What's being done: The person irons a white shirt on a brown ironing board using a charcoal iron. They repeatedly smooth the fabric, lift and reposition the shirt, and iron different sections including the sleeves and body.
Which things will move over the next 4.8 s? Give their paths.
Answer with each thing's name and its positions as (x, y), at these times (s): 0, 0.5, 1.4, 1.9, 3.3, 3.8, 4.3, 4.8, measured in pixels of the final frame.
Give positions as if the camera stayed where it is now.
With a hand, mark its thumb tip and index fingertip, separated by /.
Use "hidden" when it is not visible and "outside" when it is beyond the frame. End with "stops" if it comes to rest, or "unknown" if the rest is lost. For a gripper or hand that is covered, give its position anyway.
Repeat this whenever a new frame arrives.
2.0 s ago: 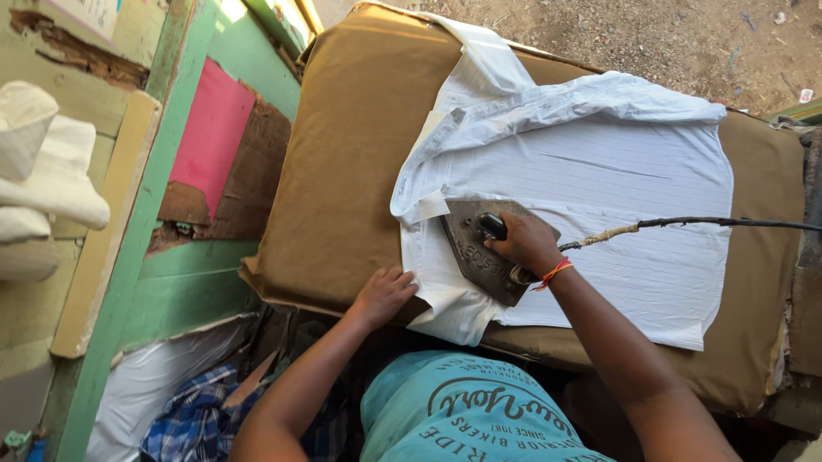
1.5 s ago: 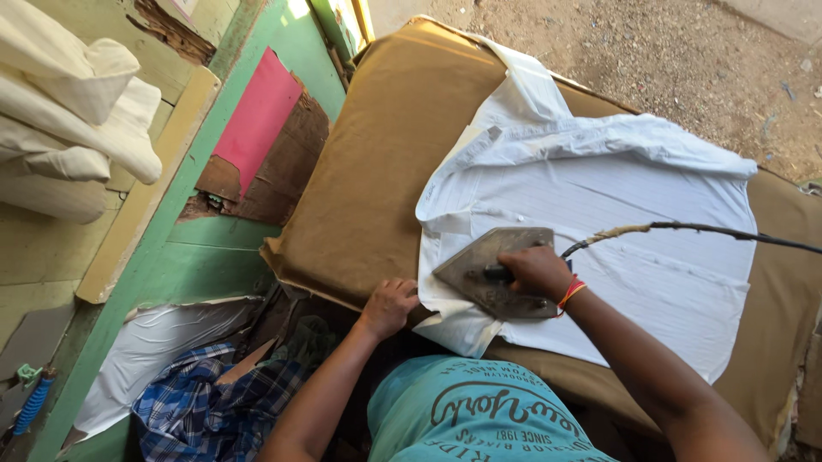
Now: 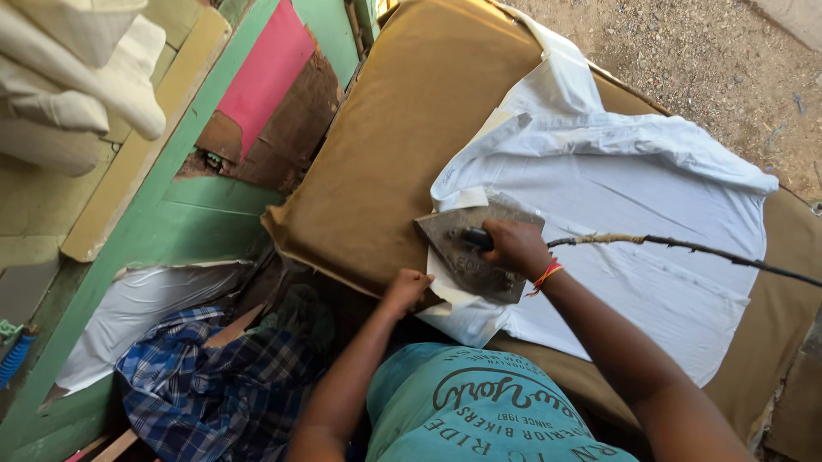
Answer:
heavy metal iron with black handle and cord: (485, 248) (489, 244) (462, 240) (462, 240) (531, 264) (527, 273) (532, 289) (536, 315)
white long-sleeved shirt: (597, 231) (597, 231) (597, 231) (597, 231) (597, 231) (597, 231) (587, 243) (603, 262)
left hand: (431, 276)/(424, 290) (436, 274)/(433, 281) (451, 386)/(448, 383) (425, 374)/(416, 372) (418, 342)/(403, 324) (400, 313)/(401, 308) (382, 272)/(368, 278) (455, 312)/(448, 312)
right hand: (480, 252)/(490, 239) (487, 259)/(495, 243) (716, 337)/(722, 318) (608, 323)/(606, 320) (551, 281)/(540, 246) (542, 281)/(543, 245) (546, 300)/(552, 264) (545, 341)/(548, 302)

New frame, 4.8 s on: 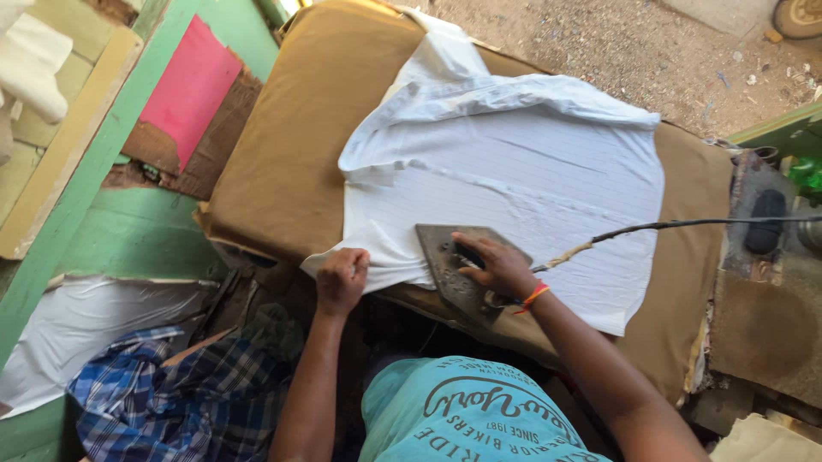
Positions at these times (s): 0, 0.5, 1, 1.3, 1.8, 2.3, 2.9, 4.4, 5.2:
heavy metal iron with black handle and cord: (474, 267) (453, 255) (435, 261) (432, 258) (459, 253) (504, 265) (547, 276) (530, 281) (470, 266)
left hand: (366, 255)/(362, 257) (469, 263)/(475, 247) (450, 264)/(451, 260) (449, 262)/(450, 257) (482, 264)/(482, 256) (537, 276)/(537, 268) (589, 291)/(583, 282) (457, 328)/(461, 300) (384, 165)/(382, 148)
right hand: (460, 272)/(454, 235) (603, 318)/(610, 324) (593, 313)/(590, 327) (588, 319)/(583, 334) (584, 323)/(577, 334) (580, 323)/(578, 335) (604, 340)/(598, 341) (531, 276)/(535, 265) (447, 251)/(459, 245)

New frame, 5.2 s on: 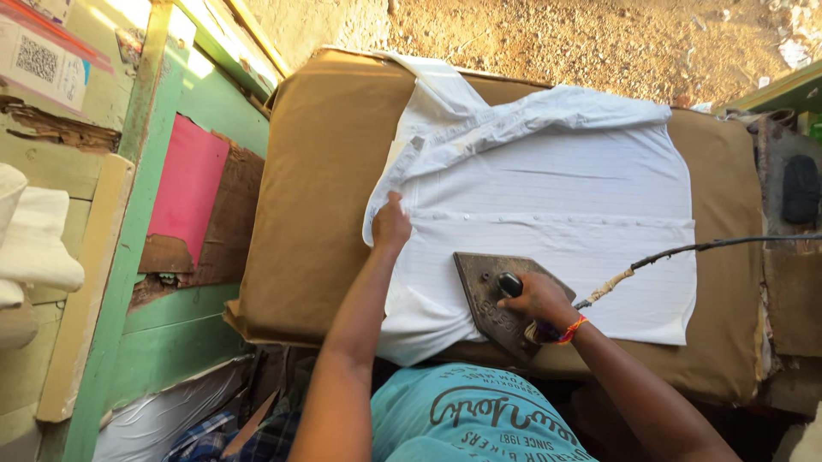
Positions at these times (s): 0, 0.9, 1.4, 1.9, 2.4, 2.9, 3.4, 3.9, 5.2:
heavy metal iron with black handle and cord: (514, 300) (454, 249) (459, 252) (471, 252) (468, 243) (568, 300) (564, 267) (559, 254) (560, 258)
left hand: (406, 216)/(400, 199) (352, 253)/(358, 245) (461, 346)/(467, 341) (532, 364)/(538, 357) (529, 358)/(529, 351) (485, 288)/(483, 279) (492, 258)/(472, 229) (515, 284)/(502, 253) (507, 346)/(500, 358)
right hand: (500, 306)/(508, 294) (437, 248)/(445, 231) (441, 234)/(439, 210) (439, 250)/(423, 212) (447, 231)/(428, 208) (568, 303)/(561, 266) (565, 275)/(567, 267) (553, 250)/(563, 241) (559, 242)/(562, 205)

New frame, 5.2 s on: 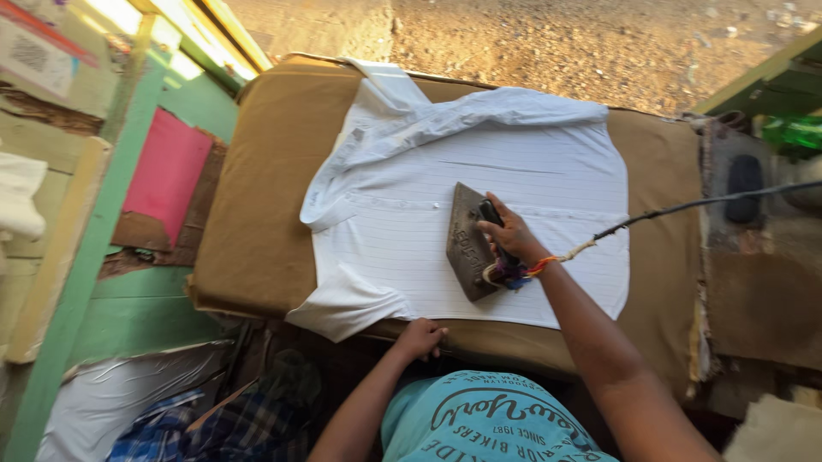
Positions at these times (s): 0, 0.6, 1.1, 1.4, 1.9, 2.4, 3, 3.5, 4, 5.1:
heavy metal iron with black handle and cord: (484, 241) (518, 290) (514, 258) (511, 252) (520, 262) (543, 268) (552, 258) (579, 287) (579, 273) (603, 274)
left hand: (445, 331)/(438, 343) (334, 254)/(364, 208) (362, 218)/(386, 178) (365, 227)/(389, 182) (338, 241)/(366, 185) (432, 352)/(443, 367) (420, 350)/(407, 374) (445, 373)/(439, 373) (451, 268)/(441, 238) (462, 339)/(442, 312)
right hand: (480, 225)/(487, 192) (524, 280)/(546, 252) (522, 246)/(542, 215) (517, 242)/(537, 207) (525, 252)/(548, 217) (553, 257)/(576, 226) (551, 243)/(559, 210) (578, 273)/(594, 240) (591, 256)/(614, 231) (605, 269)/(624, 229)

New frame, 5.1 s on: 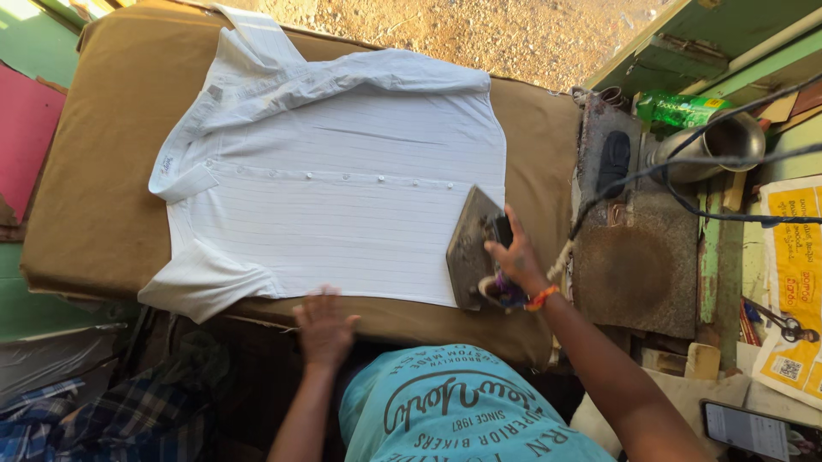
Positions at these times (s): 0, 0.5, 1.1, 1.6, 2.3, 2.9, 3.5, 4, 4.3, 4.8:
heavy metal iron with black handle and cord: (485, 250) (471, 291) (331, 257) (230, 244) (269, 247) (456, 272) (514, 282) (601, 314) stops
white long-sleeved shirt: (337, 177) (337, 177) (337, 177) (337, 177) (337, 177) (337, 177) (337, 177) (337, 177) (337, 177) (323, 192)
left hand: (355, 316)/(335, 289) (327, 323)/(308, 295) (302, 406)/(296, 403) (295, 374)/(289, 371) (282, 368)/(275, 365) (311, 356)/(303, 355) (316, 374)/(307, 371) (140, 340)/(138, 339) (164, 246)/(162, 249) (170, 227)/(168, 219)
right hand: (487, 245)/(507, 206) (466, 288)/(472, 265) (329, 257)/(326, 229) (232, 236)/(225, 214) (267, 229)/(259, 193) (470, 262)/(475, 222) (521, 258)/(524, 231) (602, 274)/(607, 256) (521, 270)/(527, 286) (486, 272)/(492, 287)

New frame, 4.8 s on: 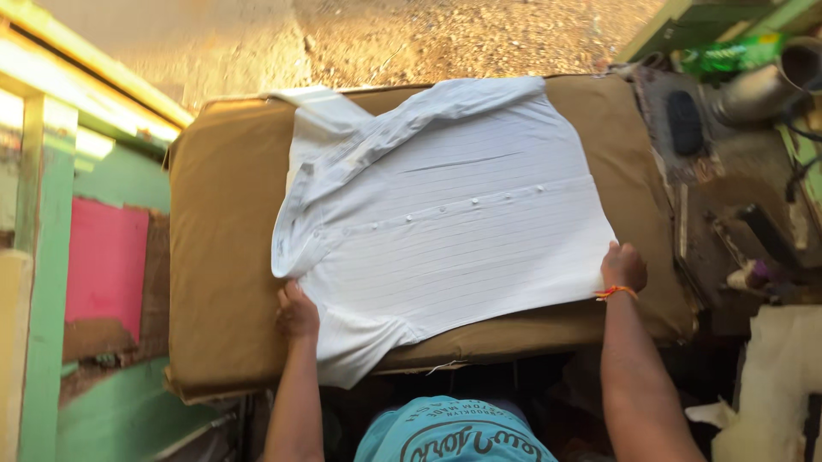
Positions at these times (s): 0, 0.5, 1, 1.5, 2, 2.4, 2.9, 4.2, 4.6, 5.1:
white long-sleeved shirt: (437, 212) (461, 227) (459, 261) (429, 277) (399, 289) (414, 289) (432, 271) (443, 274) (446, 277) (436, 275)
left hand: (302, 290)/(296, 283) (308, 313)/(303, 305) (316, 360)/(304, 344) (335, 344)/(315, 318) (331, 322)/(311, 313) (333, 327)/(296, 317) (318, 331)/(300, 323) (317, 310)/(315, 303) (381, 194)/(379, 196) (361, 204)/(371, 201)
right hand: (611, 238)/(619, 251) (616, 255)/(620, 266) (618, 300)/(632, 313) (353, 277)/(344, 266) (326, 337)/(330, 338) (340, 358)/(330, 346) (441, 158)/(444, 155) (581, 210)/(584, 200) (539, 171)/(537, 167) (537, 176)/(539, 169)

